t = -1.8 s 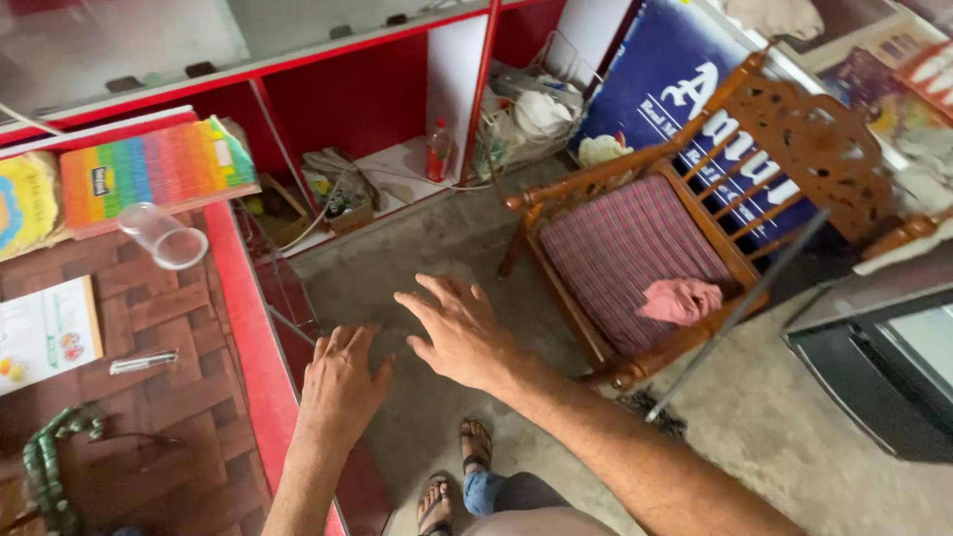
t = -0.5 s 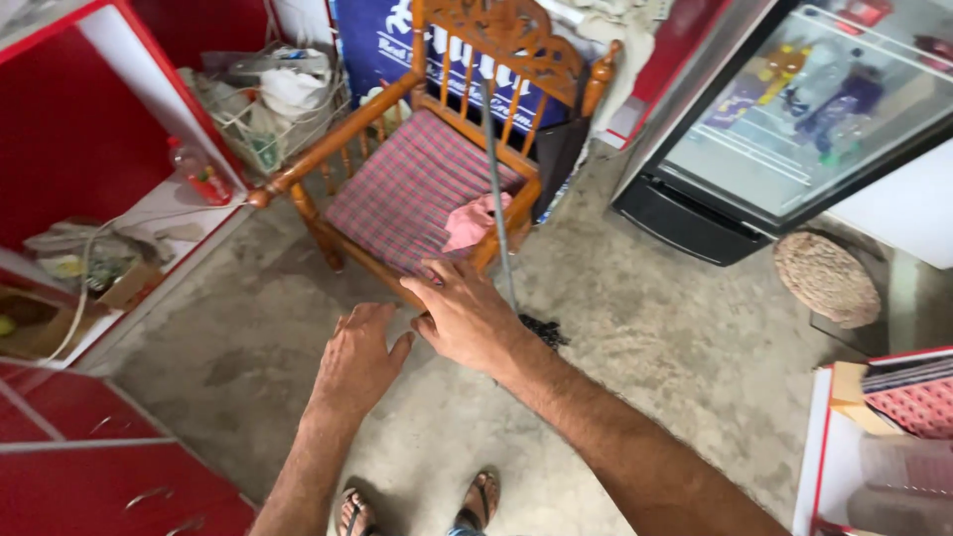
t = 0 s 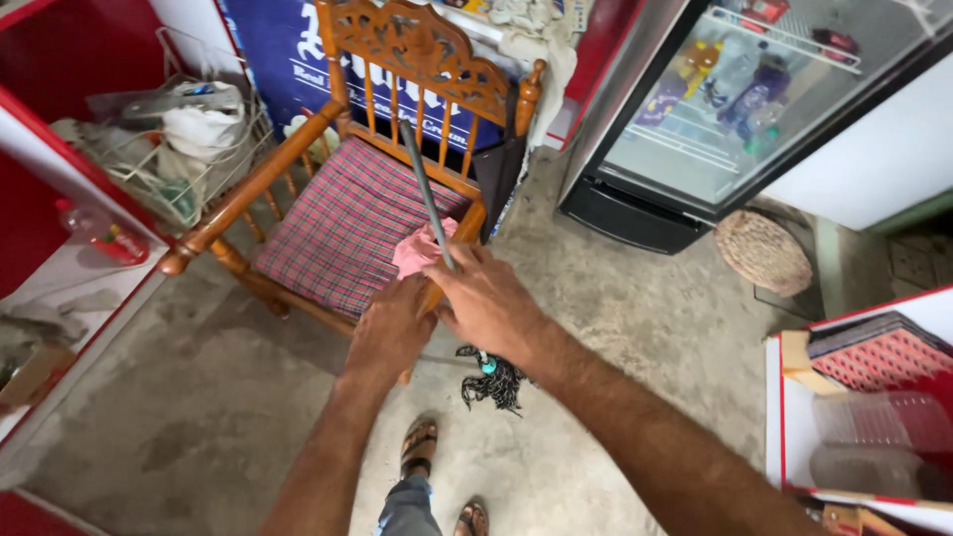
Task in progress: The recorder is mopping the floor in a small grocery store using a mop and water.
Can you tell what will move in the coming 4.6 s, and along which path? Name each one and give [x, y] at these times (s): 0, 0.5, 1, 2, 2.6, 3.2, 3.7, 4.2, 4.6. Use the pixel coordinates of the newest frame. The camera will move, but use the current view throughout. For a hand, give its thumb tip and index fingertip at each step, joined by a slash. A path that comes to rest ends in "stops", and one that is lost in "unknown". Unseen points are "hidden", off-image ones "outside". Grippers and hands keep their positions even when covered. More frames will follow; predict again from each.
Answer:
black string mop with grey handle: [450, 265] [462, 303] [467, 306] [481, 348] [483, 375] [470, 359] [487, 318] [521, 258] [523, 255]
left hand: [434, 316]/[420, 278] [437, 244]/[404, 196] [453, 217]/[452, 204] [524, 320]/[507, 331] [529, 375]/[512, 374] [501, 354]/[497, 358] [526, 294]/[520, 299] [572, 228]/[560, 243] [566, 225]/[561, 238]
right hand: [441, 315]/[427, 265] [432, 237]/[421, 186] [421, 194]/[410, 145] [511, 255]/[502, 286] [511, 350]/[504, 381] [461, 313]/[474, 346] [492, 249]/[507, 281] [593, 171]/[589, 199] [594, 191]/[604, 193]

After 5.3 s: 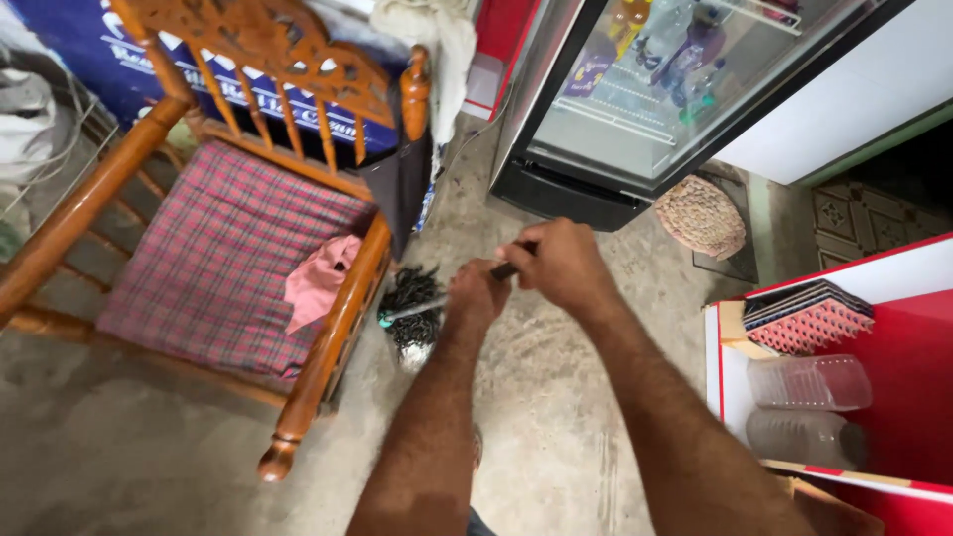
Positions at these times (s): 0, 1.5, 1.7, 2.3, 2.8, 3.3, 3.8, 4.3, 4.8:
black string mop with grey handle: [439, 302] outside outside outside outside outside outside outside outside
left hand: [506, 268]/[503, 272] outside outside outside outside outside outside outside outside
right hand: [503, 250]/[512, 259] outside outside outside outside outside outside outside outside

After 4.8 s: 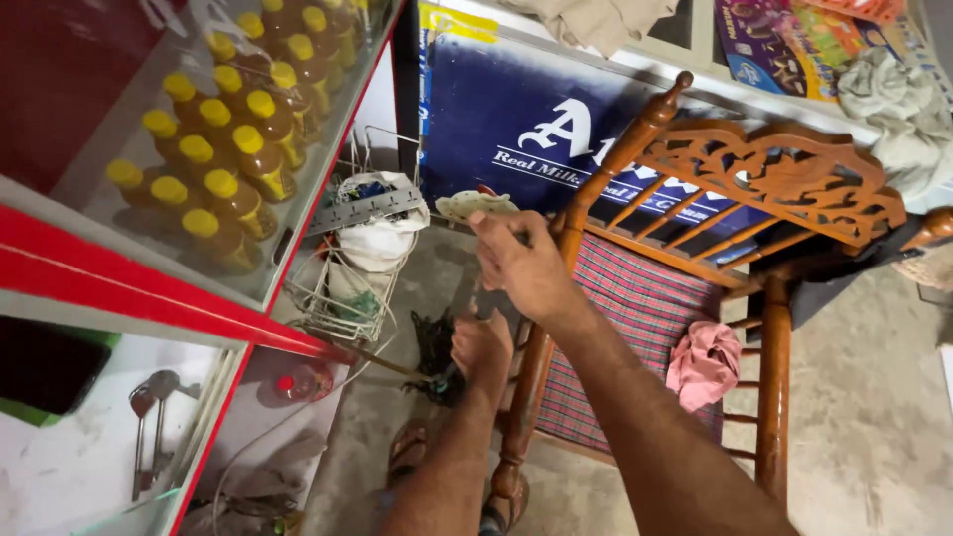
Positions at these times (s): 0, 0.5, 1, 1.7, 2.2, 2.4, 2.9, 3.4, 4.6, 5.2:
black string mop with grey handle: [468, 331] [499, 295] [496, 236] [515, 217] [484, 212] [492, 207] [473, 215] [495, 212] [531, 232] [514, 245]
left hand: [498, 310]/[482, 312] [521, 272]/[519, 289] [516, 245]/[508, 241] [558, 226]/[558, 219] [495, 222]/[490, 225] [518, 217]/[507, 225] [487, 232]/[477, 239] [549, 221]/[546, 224] [572, 233]/[557, 258] [542, 235]/[537, 251]
right hand: [474, 213]/[501, 260] [518, 181]/[535, 234] [542, 192]/[545, 231] [540, 165]/[532, 176] [549, 134]/[547, 186] [549, 110]/[550, 162] [510, 132]/[497, 163] [521, 128]/[522, 169] [620, 134]/[618, 185] [562, 126]/[577, 177]

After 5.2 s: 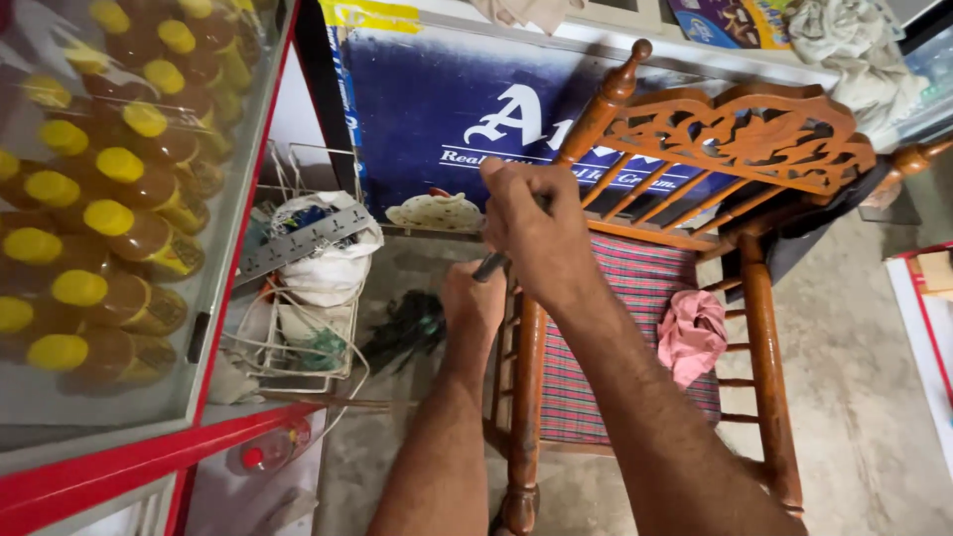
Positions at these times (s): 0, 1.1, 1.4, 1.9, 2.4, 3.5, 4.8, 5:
black string mop with grey handle: [465, 287] [429, 304] [447, 313] [435, 341] [355, 432] [324, 460] [347, 464] [373, 457]
left hand: [499, 257]/[497, 273] [491, 278]/[490, 284] [492, 287]/[482, 306] [460, 312]/[446, 317] [379, 381]/[360, 390] [347, 387]/[357, 375] [396, 397]/[378, 379] [406, 394]/[382, 393]
right hand: [489, 164]/[517, 222] [411, 199]/[427, 258] [424, 203]/[439, 259] [424, 233]/[452, 281] [334, 392]/[378, 423] [286, 493]/[318, 492] outside [367, 513]/[397, 517]

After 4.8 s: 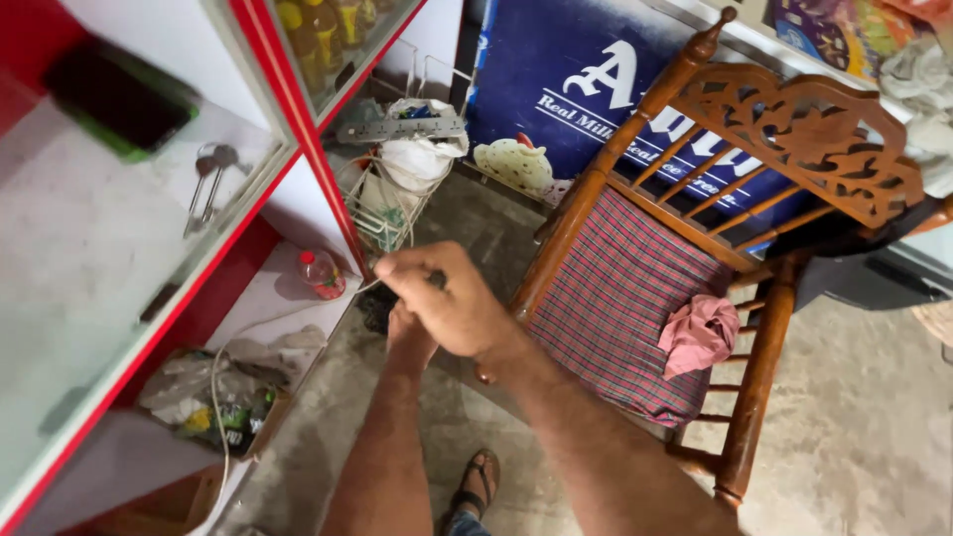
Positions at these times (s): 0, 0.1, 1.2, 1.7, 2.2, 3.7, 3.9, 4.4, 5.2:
black string mop with grey handle: [399, 304] [419, 309] [317, 452] [370, 411] [343, 484] [367, 424] [350, 400] [343, 358] [365, 338]
left hand: [445, 302]/[436, 281] [453, 304]/[435, 297] [309, 406]/[329, 384] [312, 415]/[346, 406] [337, 421]/[369, 411] [402, 404]/[384, 393] [375, 384]/[370, 376] [281, 387]/[300, 377] [308, 358]/[368, 327]
right hand: [387, 271]/[394, 297] [422, 267]/[437, 293] [252, 459]/[282, 469] [282, 491]/[300, 489] [317, 479]/[362, 506] [330, 370]/[341, 400] [290, 372]/[325, 410] [245, 404]/[255, 421] [277, 378]/[311, 393]

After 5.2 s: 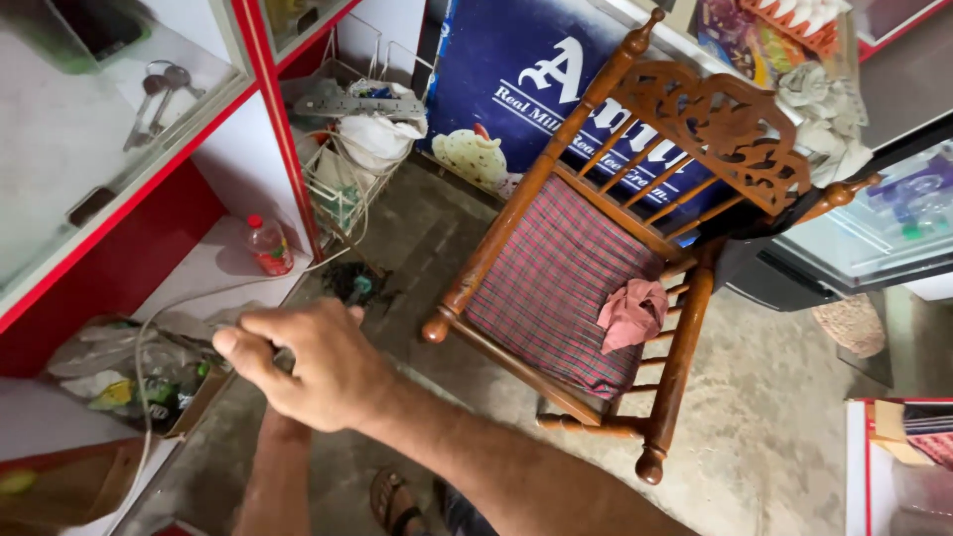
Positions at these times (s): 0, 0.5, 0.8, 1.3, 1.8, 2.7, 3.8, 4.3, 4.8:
black string mop with grey handle: [320, 316] [278, 317] [282, 320] [311, 366] [302, 429] [314, 432] [325, 400] [384, 381] [390, 424]
left hand: [252, 332]/[323, 305] [337, 307]/[331, 291] [249, 301]/[277, 281] [322, 348]/[315, 333] [281, 368]/[309, 362] [353, 389]/[343, 389] [355, 367]/[354, 357] [351, 347]/[371, 356] [392, 401]/[386, 393]
right hand: [219, 347]/[255, 368] [220, 284]/[244, 328] [189, 288]/[224, 333] [276, 311]/[292, 353] [231, 399]/[271, 442] [321, 387]/[333, 422] [346, 324]/[381, 364] [334, 399]/[365, 405] [442, 322]/[462, 367]

